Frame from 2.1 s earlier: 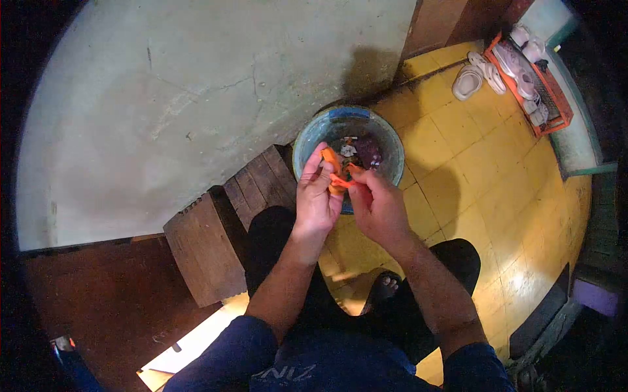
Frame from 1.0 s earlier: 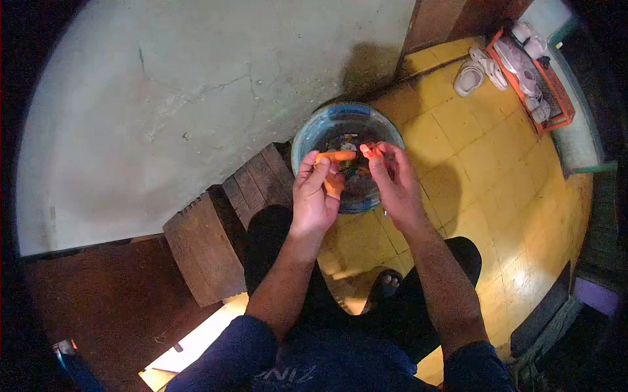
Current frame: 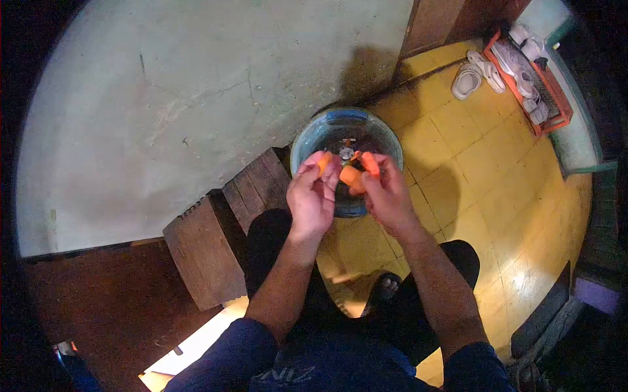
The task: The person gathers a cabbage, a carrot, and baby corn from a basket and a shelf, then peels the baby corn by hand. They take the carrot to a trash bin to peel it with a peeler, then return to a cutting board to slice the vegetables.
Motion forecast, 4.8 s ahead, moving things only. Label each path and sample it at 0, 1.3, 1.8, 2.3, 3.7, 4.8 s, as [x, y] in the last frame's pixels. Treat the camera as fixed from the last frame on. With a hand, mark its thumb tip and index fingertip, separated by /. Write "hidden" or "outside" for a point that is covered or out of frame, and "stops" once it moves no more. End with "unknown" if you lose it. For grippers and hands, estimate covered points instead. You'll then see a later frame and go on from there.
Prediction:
thick carrot piece: [352, 178] [348, 167] [343, 167] [337, 161] [344, 161] [333, 168]
thin carrot piece: [324, 163] [351, 222] [345, 218] [339, 214] stops
orange vegetable peeler: [370, 165] [362, 173] [359, 184] [364, 181] [357, 177] [360, 163]
left hand: [312, 162]/[323, 153] [354, 175]/[355, 154] [339, 168]/[343, 153] [337, 166]/[333, 149] [334, 165]/[337, 154] [324, 167]/[339, 165]
right hand: [361, 169]/[363, 157] [359, 176]/[367, 151] [357, 185]/[365, 160] [363, 180]/[367, 160] [360, 180]/[364, 156] [369, 170]/[374, 150]

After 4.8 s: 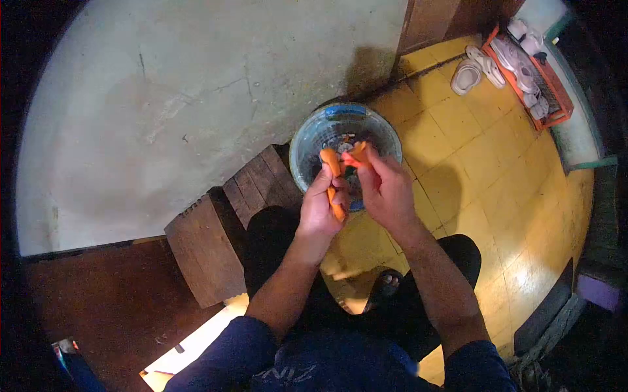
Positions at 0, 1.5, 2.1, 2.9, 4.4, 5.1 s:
thick carrot piece: [331, 162] [330, 159] [333, 161] [288, 205] hidden hidden
thin carrot piece: [336, 204] [337, 202] [337, 206] [284, 242] hidden hidden
orange vegetable peeler: [357, 157] [354, 166] [377, 147] [362, 155] hidden hidden
left hand: [321, 162]/[337, 160] [325, 161]/[339, 158] [329, 167]/[338, 153] [269, 200]/[293, 186] outside outside
right hand: [366, 163]/[371, 144] [362, 169]/[361, 155] [382, 148]/[381, 131] [367, 126]/[347, 133] unknown

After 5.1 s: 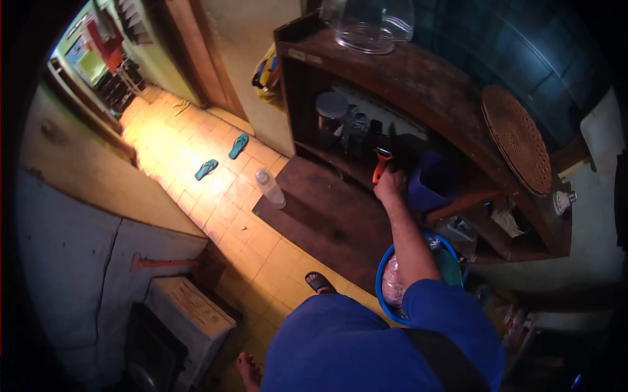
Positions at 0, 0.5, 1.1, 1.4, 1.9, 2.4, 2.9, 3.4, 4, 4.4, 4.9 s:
metal crinkle cutter: hidden [364, 181] outside outside outside hidden hidden hidden hidden hidden hidden
left hand: [242, 351]/[244, 353] [226, 342]/[229, 343] outside outside outside unknown
right hand: [381, 178]/[389, 161] [376, 179]/[377, 164] outside outside outside unknown

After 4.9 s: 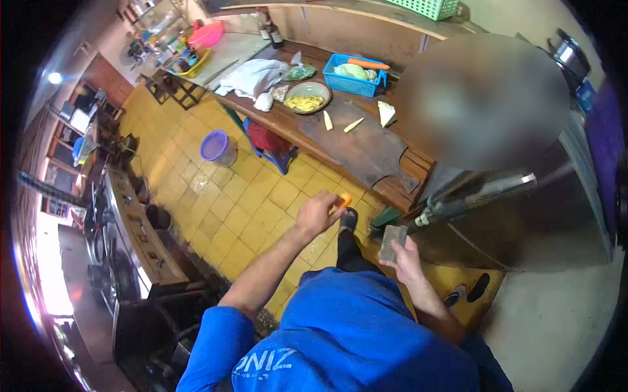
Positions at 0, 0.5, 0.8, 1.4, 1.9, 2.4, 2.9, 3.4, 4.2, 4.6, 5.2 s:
thick carrot piece: [343, 201] [353, 103] [349, 98] [342, 94] [343, 96] [339, 95] [335, 94] [334, 98] stops
metal crinkle cutter: [394, 243] [372, 143] [363, 140] [356, 139] [354, 139] [358, 141] [355, 138] [354, 139] [351, 140] [356, 140] [351, 138]
left hand: [342, 209]/[337, 202] [351, 144]/[350, 139] [348, 144]/[351, 139] [348, 143]/[349, 137] [348, 143]/[348, 138] [348, 142]/[348, 137] [347, 142]/[347, 138] [345, 144]/[346, 139] stops
right hand: [393, 238]/[391, 232] [371, 144]/[379, 140] [363, 146]/[369, 141] [355, 145]/[362, 142] [354, 144]/[361, 140] [357, 144]/[364, 139] [352, 143]/[361, 139] stops

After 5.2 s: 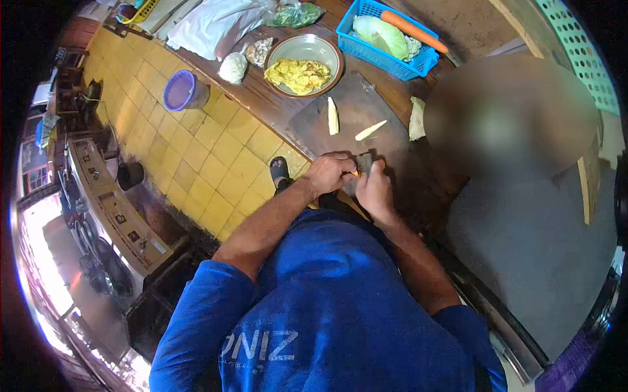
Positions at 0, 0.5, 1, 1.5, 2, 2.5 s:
thick carrot piece: [355, 173] [356, 172] [370, 171] [386, 169] stops
metal crinkle cutter: [364, 164] [366, 164] [365, 165] [387, 183] [373, 164] [357, 155]
left hand: [351, 174]/[351, 167] [351, 173]/[349, 169] [353, 172]/[350, 168] [353, 170]/[357, 152] [340, 164]/[344, 157] [341, 166]/[340, 165]
right hand: [364, 173]/[373, 163] [363, 172]/[374, 163] [363, 172]/[370, 162] [384, 181]/[385, 176] [371, 169]/[382, 159] [357, 167]/[365, 159]

